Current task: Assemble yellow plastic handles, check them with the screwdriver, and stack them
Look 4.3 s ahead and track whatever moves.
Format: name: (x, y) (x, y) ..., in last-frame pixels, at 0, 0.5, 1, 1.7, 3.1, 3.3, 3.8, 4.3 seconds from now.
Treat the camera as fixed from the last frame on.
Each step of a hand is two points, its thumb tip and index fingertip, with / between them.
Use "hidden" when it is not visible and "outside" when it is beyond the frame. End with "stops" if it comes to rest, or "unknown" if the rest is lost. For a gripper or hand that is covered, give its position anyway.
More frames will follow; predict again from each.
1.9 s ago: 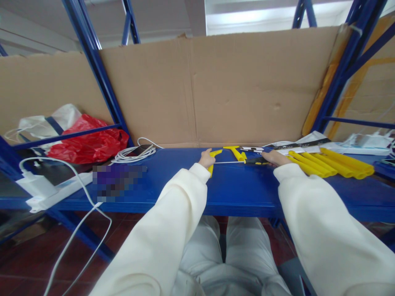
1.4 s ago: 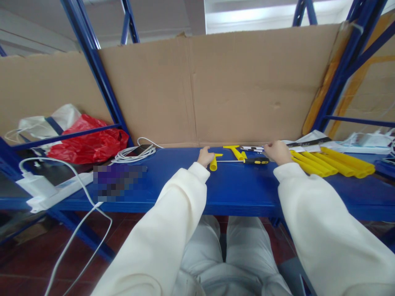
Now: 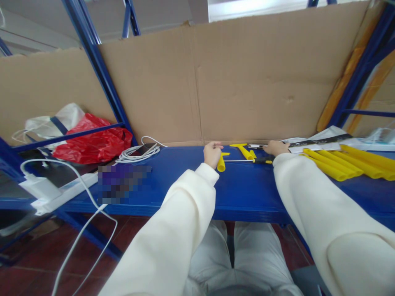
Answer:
yellow plastic scraper handle: (222, 161) (222, 161) (222, 161) (222, 161) (212, 150) (207, 150) stops
black and white card sleeve: (258, 146) (258, 145) (256, 136) (234, 147) (235, 142) (235, 141) (235, 142) (233, 144)
left hand: (218, 149)/(222, 143) (217, 150)/(222, 144) (217, 149)/(221, 143) (223, 151)/(226, 149) (218, 150)/(216, 149) (208, 144)/(210, 146) (203, 145)/(202, 143) (204, 143)/(203, 142)
right hand: (263, 146)/(268, 146) (265, 145)/(270, 144) (262, 138)/(267, 137) (238, 148)/(238, 143) (242, 142)/(245, 144) (244, 142)/(245, 143) (242, 141)/(245, 143) (237, 141)/(243, 145)

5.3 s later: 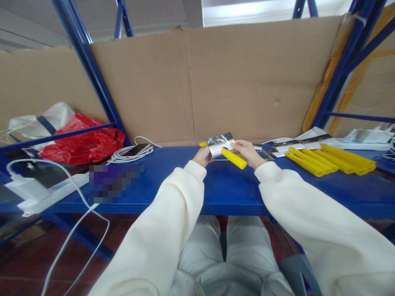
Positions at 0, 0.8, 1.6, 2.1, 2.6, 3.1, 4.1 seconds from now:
yellow plastic scraper handle: (230, 156) (235, 163) stops
black and white card sleeve: (220, 144) (222, 142) (219, 144) (216, 147) (215, 150) (216, 149) (216, 153)
left hand: (217, 144)/(217, 145) (210, 133)/(219, 140) (218, 145)/(216, 144) (214, 149)/(212, 142) (210, 150)/(206, 140) (209, 147)/(201, 139) (213, 150)/(208, 145)
right hand: (226, 143)/(229, 144) (229, 143)/(231, 144) (227, 148)/(233, 142) (224, 150)/(233, 143) (221, 161)/(222, 152) (220, 160)/(218, 156) (224, 163)/(218, 160)

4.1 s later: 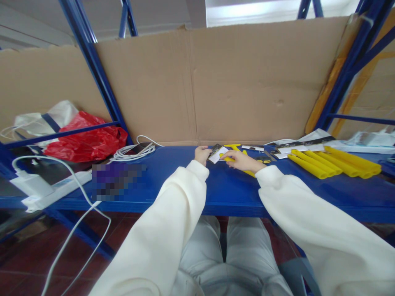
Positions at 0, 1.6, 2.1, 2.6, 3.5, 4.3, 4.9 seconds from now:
yellow plastic scraper handle: (236, 164) (271, 139) (296, 147) (301, 154) (311, 163) stops
black and white card sleeve: (218, 153) (263, 128) (293, 138) (292, 145) stops
left hand: (215, 150)/(210, 145) (208, 147)/(205, 143) (209, 147)/(206, 144) (209, 147)/(208, 144) (211, 148)/(208, 144) stops
right hand: (225, 164)/(220, 160) (268, 143)/(259, 137) (293, 148)/(289, 147) (296, 150)/(293, 147) (243, 156)/(236, 155) stops

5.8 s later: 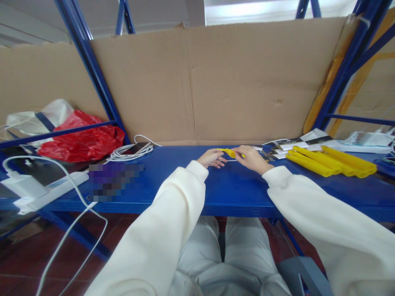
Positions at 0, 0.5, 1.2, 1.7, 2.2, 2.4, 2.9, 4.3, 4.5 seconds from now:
yellow plastic scraper handle: (230, 153) (223, 154) (231, 153) (228, 147) (223, 150) (222, 150) (221, 151) stops
right hand: (235, 153)/(229, 153) (226, 160)/(221, 158) (238, 149)/(238, 138) (235, 153)/(231, 141) (230, 163)/(221, 152) (229, 164)/(219, 154) (243, 147)/(237, 144) (267, 157)/(270, 156) (268, 157)/(268, 155)

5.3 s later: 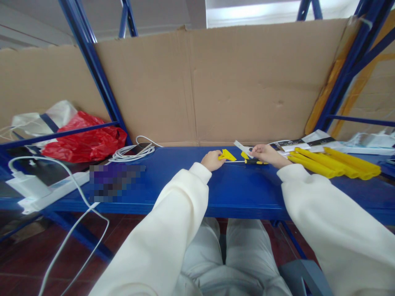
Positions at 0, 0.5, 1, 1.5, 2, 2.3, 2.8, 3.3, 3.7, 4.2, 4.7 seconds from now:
metal scraper blade: (243, 149) (236, 155) stops
left hand: (224, 159)/(223, 156) (227, 162)/(227, 152) (227, 163)/(226, 147) (227, 162)/(228, 146) (227, 162)/(229, 148) (226, 162)/(230, 148) (227, 162)/(228, 148) (227, 162)/(227, 147) (228, 161)/(227, 147) (229, 161)/(232, 148) (231, 162)/(235, 156)
right hand: (243, 153)/(253, 154) (237, 161)/(245, 161) (236, 163)/(244, 162) (236, 165)/(244, 164) (235, 164)/(243, 165) (235, 163)/(243, 164) (236, 163)/(243, 164) (237, 161)/(244, 160) (236, 159)/(244, 159) stops

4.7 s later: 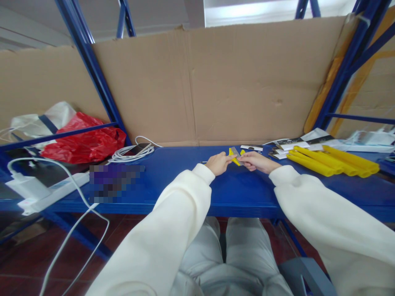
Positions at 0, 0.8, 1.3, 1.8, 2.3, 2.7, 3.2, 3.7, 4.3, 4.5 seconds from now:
small yellow clamp plate: (243, 152) (243, 152) (243, 152) (243, 152) (244, 151) (244, 146) (244, 145) (232, 147) (229, 150) (229, 150)
left hand: (230, 161)/(235, 156) (230, 161)/(238, 155) (227, 156)/(231, 150) (226, 156)/(230, 149) (225, 156)/(230, 149) (225, 156)/(230, 148) (226, 157)/(231, 148) (225, 159)/(225, 147) stops
right hand: (233, 159)/(243, 160) (234, 159)/(241, 160) (248, 149)/(252, 151) (239, 154)/(244, 151) (246, 155)/(247, 153) (245, 146)/(245, 147) (242, 144)/(240, 145) (229, 145)/(231, 147) (225, 149)/(229, 151) (225, 149)/(231, 151)

